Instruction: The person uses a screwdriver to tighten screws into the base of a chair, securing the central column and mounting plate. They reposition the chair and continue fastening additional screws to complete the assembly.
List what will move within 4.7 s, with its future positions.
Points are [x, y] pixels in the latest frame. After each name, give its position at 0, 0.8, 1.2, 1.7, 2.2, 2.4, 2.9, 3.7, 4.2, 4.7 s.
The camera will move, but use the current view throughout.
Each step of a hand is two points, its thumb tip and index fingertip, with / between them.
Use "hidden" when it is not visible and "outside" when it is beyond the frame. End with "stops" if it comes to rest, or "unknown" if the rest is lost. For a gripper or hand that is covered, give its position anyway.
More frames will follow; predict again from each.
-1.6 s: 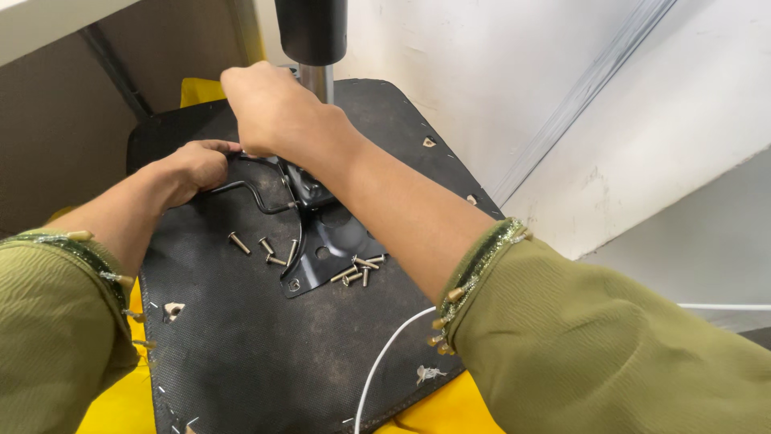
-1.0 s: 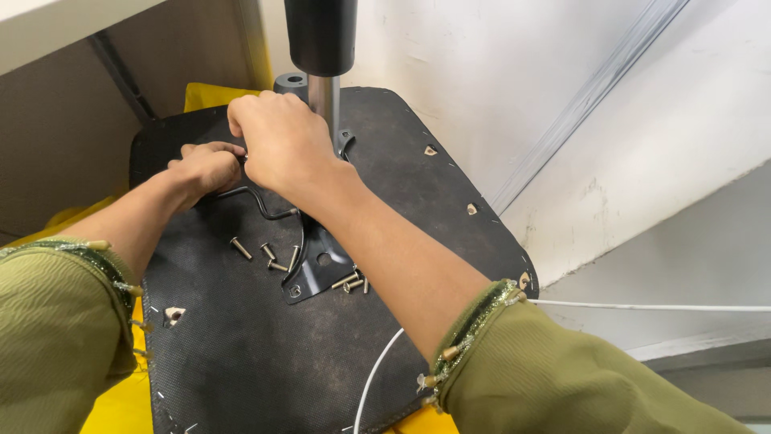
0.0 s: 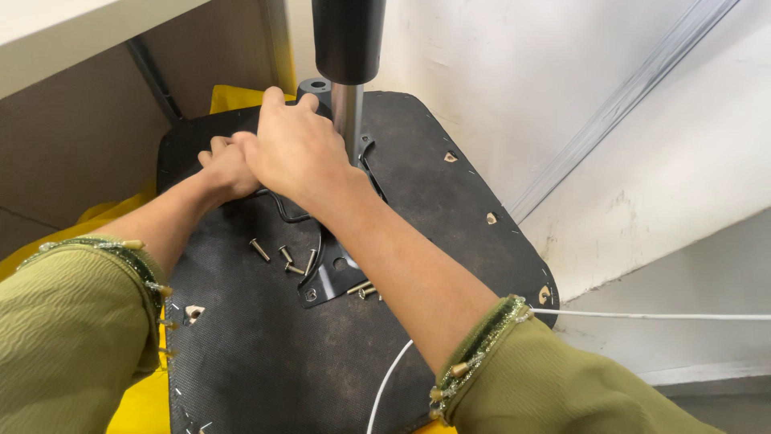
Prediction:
black-handled screwdriver: hidden hidden hidden hidden [275, 158] [273, 159] [295, 154] [298, 152] [301, 159] hidden
left hand: [284, 175]/[271, 160] [258, 181]/[263, 159] [266, 180]/[260, 155] [278, 177]/[269, 162] [277, 184]/[263, 157] [281, 183]/[266, 156] [255, 182]/[266, 157] stops
right hand: [246, 139]/[280, 107] [281, 146]/[289, 41] [268, 136]/[306, 87] [258, 166]/[289, 128] [285, 164]/[275, 157] [282, 166]/[281, 131] [296, 169]/[292, 132] [273, 155]/[304, 127] [308, 174]/[299, 162] [268, 134]/[302, 124]

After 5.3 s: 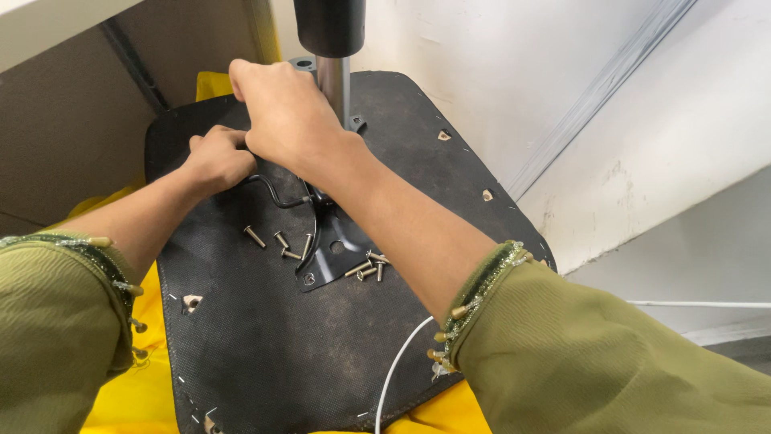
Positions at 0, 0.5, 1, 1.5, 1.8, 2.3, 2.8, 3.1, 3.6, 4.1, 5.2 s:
black-handled screwdriver: hidden hidden [271, 138] [244, 80] [233, 91] [256, 101] [257, 108] [244, 89] [255, 107] hidden [255, 110]
left hand: [248, 166]/[260, 148] [234, 167]/[250, 140] [235, 170]/[252, 143] [235, 170]/[252, 140] [238, 169]/[254, 141] [245, 173]/[257, 142] [245, 174]/[255, 141] [241, 175]/[255, 145] [232, 172]/[256, 145] [235, 168]/[257, 145] [256, 166]/[253, 148]
right hand: [256, 121]/[248, 90] [264, 120]/[256, 75] [260, 140]/[275, 103] [217, 88]/[267, 17] [227, 87]/[204, 45] [249, 75]/[238, 49] [222, 93]/[256, 88] [247, 92]/[234, 65] [246, 72]/[240, 59] [240, 83]/[255, 61] [258, 119]/[255, 92]

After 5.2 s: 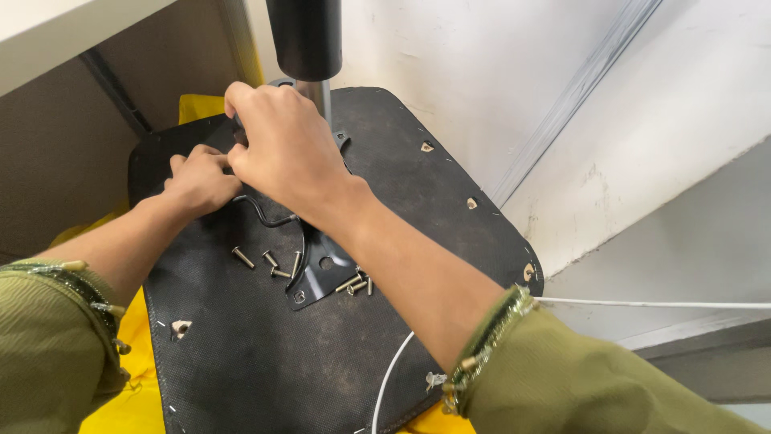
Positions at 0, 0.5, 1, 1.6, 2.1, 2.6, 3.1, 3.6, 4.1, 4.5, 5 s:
black-handled screwdriver: [240, 133] [301, 148] [322, 154] [351, 148] [376, 144] [433, 174] [422, 225] [406, 252] [346, 227] [336, 220] [311, 220]
silver screw: hidden [256, 165] hidden hidden hidden [241, 134] [255, 206] [269, 281] [288, 281] [303, 291] [298, 288]
left hand: [244, 185]/[240, 167] [253, 166]/[243, 164] [270, 167]/[236, 149] [270, 162]/[231, 152] [264, 145]/[251, 136] [258, 138]/[250, 130] [245, 247]/[249, 238] [283, 286]/[285, 264] [296, 291]/[296, 269] [309, 298]/[305, 277] [306, 296]/[298, 262]
right hand: [243, 142]/[239, 116] [291, 162]/[301, 122] [305, 165]/[318, 129] [333, 154]/[347, 122] [375, 139]/[397, 109] [467, 127]/[460, 137] [447, 212]/[449, 216] [370, 231]/[387, 236] [340, 171]/[343, 158] [336, 165]/[340, 154] [293, 202]/[315, 157]

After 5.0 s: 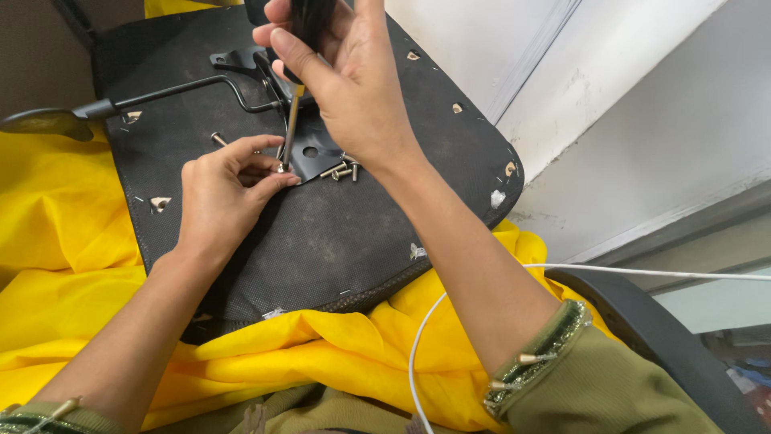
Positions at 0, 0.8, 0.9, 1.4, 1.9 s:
black-handled screwdriver: [301, 66] [284, 67] [298, 43] [290, 69] [280, 56]
left hand: [291, 177]/[282, 142] [300, 180]/[287, 157] [300, 182]/[288, 160] [297, 181]/[286, 165] [291, 179]/[281, 163]
right hand: [282, 38]/outside [260, 81]/[280, 4] [264, 45]/outside [258, 66]/[285, 10] [268, 79]/[257, 15]

